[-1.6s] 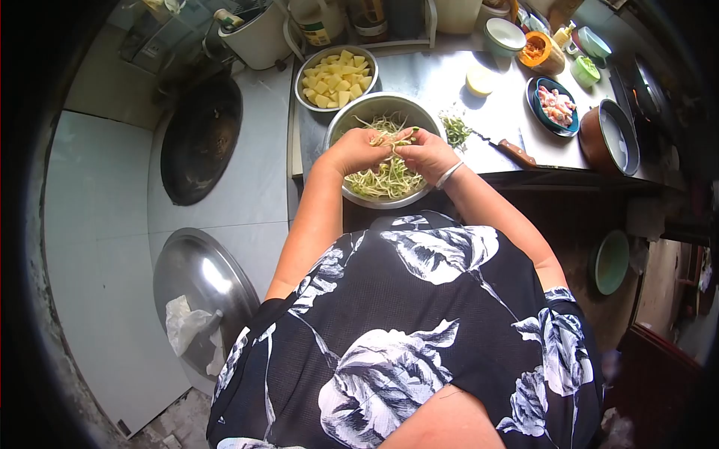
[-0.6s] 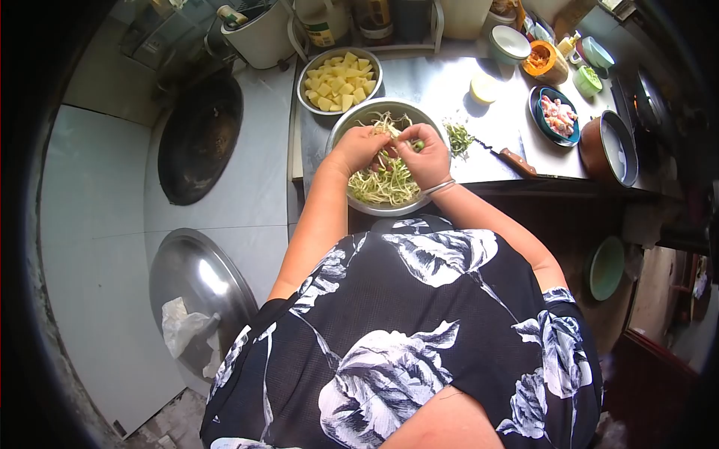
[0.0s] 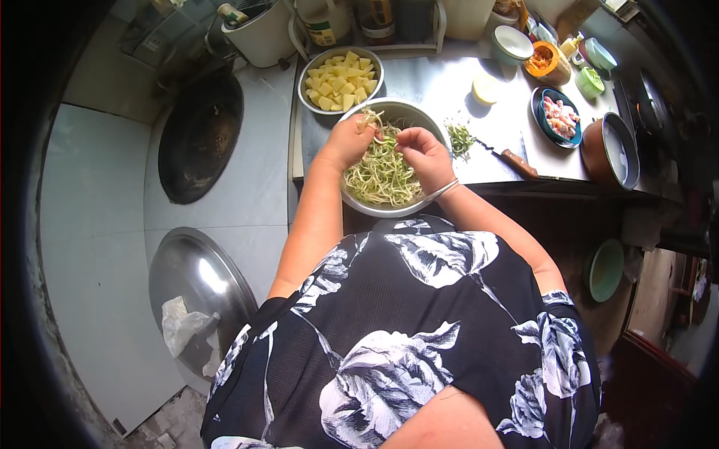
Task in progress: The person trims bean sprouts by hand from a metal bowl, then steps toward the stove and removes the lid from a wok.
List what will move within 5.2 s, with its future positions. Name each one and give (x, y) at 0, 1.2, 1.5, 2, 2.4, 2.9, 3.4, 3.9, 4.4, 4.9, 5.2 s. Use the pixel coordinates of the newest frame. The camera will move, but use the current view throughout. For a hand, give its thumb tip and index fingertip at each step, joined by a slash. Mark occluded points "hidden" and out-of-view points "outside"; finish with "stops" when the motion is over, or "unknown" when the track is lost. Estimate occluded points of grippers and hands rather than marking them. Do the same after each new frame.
handful of bean sprouts: (373, 123) (381, 127) (384, 129) (396, 132) (401, 137) (409, 135) (411, 135) (405, 135) (400, 130) (402, 128) (400, 134)
left hand: (373, 127)/(377, 132) (386, 140)/(387, 141) (391, 135)/(394, 135) (398, 140)/(395, 130) (405, 141)/(412, 136) (416, 146)/(418, 141) (419, 142)/(417, 138) (416, 145)/(410, 149) (410, 140)/(407, 142) (411, 142)/(407, 139) (407, 144)/(402, 136)
right hand: (405, 153)/(398, 140) (417, 147)/(415, 135) (428, 135)/(430, 119) (441, 130)/(444, 112) (439, 131)/(443, 112) (439, 129)/(445, 110) (428, 144)/(432, 118) (415, 156)/(421, 110) (417, 143)/(419, 123) (413, 141)/(410, 128) (404, 142)/(407, 139)

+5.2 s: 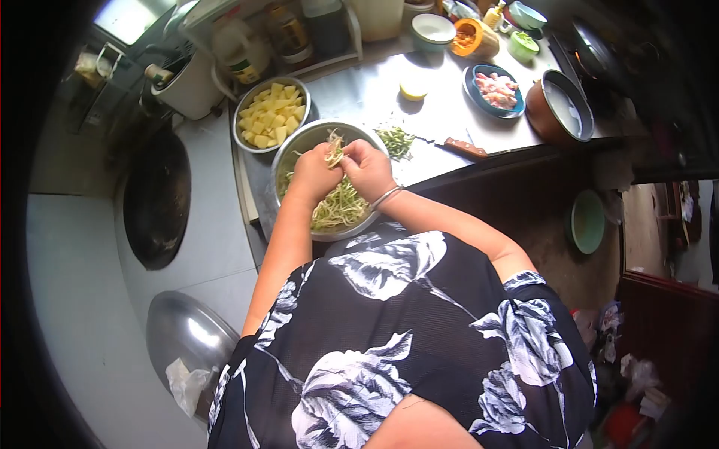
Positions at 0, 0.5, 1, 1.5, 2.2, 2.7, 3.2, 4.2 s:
handful of bean sprouts: (334, 153) (323, 155) (325, 154) (319, 158) (328, 172) (332, 171) (341, 172) (346, 177)
left hand: (342, 161)/(336, 154) (323, 169)/(324, 166) (331, 162)/(334, 159) (332, 168)/(333, 169) (339, 183)/(338, 186) (340, 182)/(341, 183) (344, 181)/(340, 184) (342, 189)/(341, 192)
right hand: (339, 159)/(342, 156) (350, 148)/(348, 148) (345, 157)/(343, 156) (335, 179)/(331, 174) (330, 172)/(331, 169) (339, 167)/(339, 165) (350, 149)/(347, 150) (351, 182)/(359, 183)

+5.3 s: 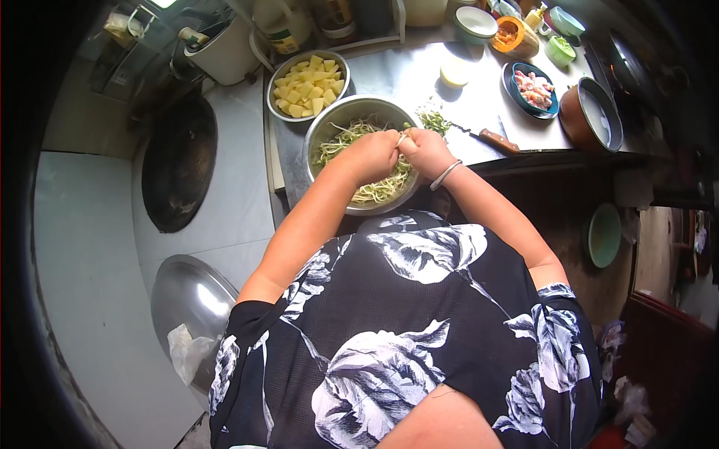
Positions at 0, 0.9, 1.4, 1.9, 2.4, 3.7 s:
handful of bean sprouts: (400, 140) (414, 146) (437, 119) (438, 107) (430, 109) (430, 109)
bean sprout trimmings: hidden hidden (474, 163) (521, 191) (503, 175) hidden
left hand: (393, 151)/(396, 151) (410, 151)/(405, 149) (437, 127)/(430, 122) (441, 106)/(435, 101) (492, 149)/(500, 142) (478, 134)/(472, 130)
right hand: (400, 142)/(401, 146) (419, 151)/(422, 152) (466, 168)/(466, 179) (517, 195)/(513, 200) (502, 181)/(498, 185) (546, 282)/(543, 290)

